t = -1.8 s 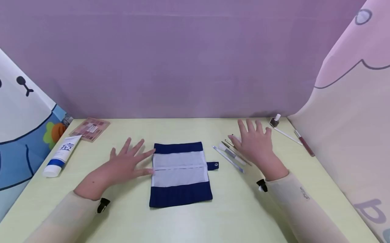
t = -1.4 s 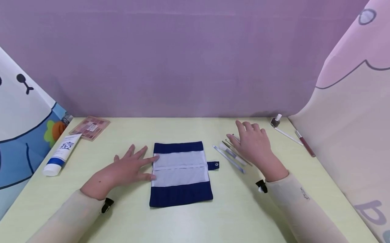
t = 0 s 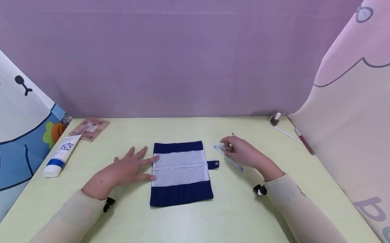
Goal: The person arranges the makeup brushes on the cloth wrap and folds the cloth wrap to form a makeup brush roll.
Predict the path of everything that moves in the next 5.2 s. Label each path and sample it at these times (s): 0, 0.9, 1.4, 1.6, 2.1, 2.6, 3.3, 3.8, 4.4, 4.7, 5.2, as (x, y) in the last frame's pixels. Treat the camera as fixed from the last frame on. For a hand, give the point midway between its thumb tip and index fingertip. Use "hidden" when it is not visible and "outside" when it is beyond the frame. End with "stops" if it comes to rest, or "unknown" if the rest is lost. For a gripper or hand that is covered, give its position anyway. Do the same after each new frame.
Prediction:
slim pale blue makeup brush: (229, 159) (227, 159) (227, 158) (227, 157) (217, 151) (195, 142) (166, 143) (164, 145) (161, 153) (159, 155) (160, 158)
right hand: (222, 148) (223, 156) (221, 157) (220, 155) (211, 145) (192, 133) (166, 133) (164, 136) (159, 143) stops

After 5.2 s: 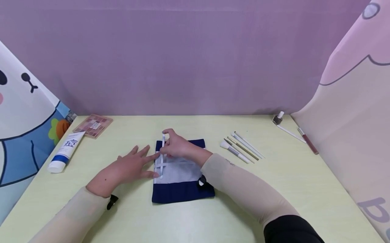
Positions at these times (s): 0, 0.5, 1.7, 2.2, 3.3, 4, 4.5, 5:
slim pale blue makeup brush: (162, 156) (162, 162) (161, 169) stops
wide white makeup brush with silver ferrule: (233, 151) (233, 151) (233, 151) (233, 151) (233, 151) (233, 151) (231, 148) (212, 141)
right hand: (160, 142) (159, 146) (159, 154) (183, 134) (229, 146) (228, 151) (225, 145) (207, 136)

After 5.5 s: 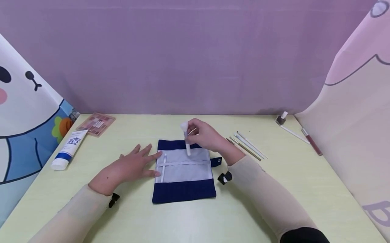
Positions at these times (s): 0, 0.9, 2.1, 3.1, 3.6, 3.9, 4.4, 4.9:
wide white makeup brush with silver ferrule: (186, 139) (175, 147) (177, 169) stops
right hand: (184, 135) (173, 143) (173, 157) (196, 138) (224, 126) (232, 130) (234, 140) (233, 145)

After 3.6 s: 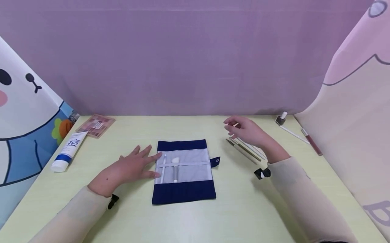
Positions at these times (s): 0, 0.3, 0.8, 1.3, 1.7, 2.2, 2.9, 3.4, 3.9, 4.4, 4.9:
thin beige makeup brush with dark tip: (241, 151) (241, 151) (241, 151) (239, 152) (239, 152) (240, 149) (227, 133) (206, 130) (189, 140) (186, 147) (186, 160)
right hand: (223, 126) (231, 130) (234, 140) (232, 145) (232, 147) (232, 145) (223, 130) (205, 124) (189, 134) (185, 137) (184, 146)

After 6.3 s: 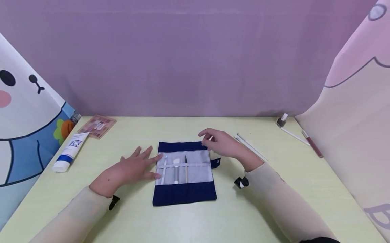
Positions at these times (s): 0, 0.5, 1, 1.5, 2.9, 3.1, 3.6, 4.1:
thin gold makeup brush: (248, 150) (248, 150) (248, 150) (248, 150) (247, 150) (246, 146) (226, 136) (204, 134)
right hand: (199, 139) (224, 131) (236, 132) (239, 140) (237, 146) (236, 142) (222, 130) (204, 127)

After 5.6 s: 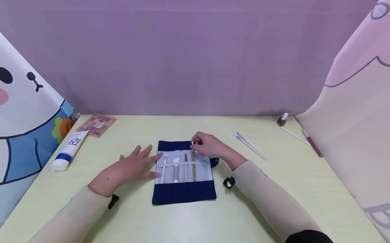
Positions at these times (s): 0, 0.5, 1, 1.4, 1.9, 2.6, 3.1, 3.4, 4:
right hand: (190, 146) (195, 153) (195, 147) (215, 129) (237, 131) (240, 141) (240, 142) stops

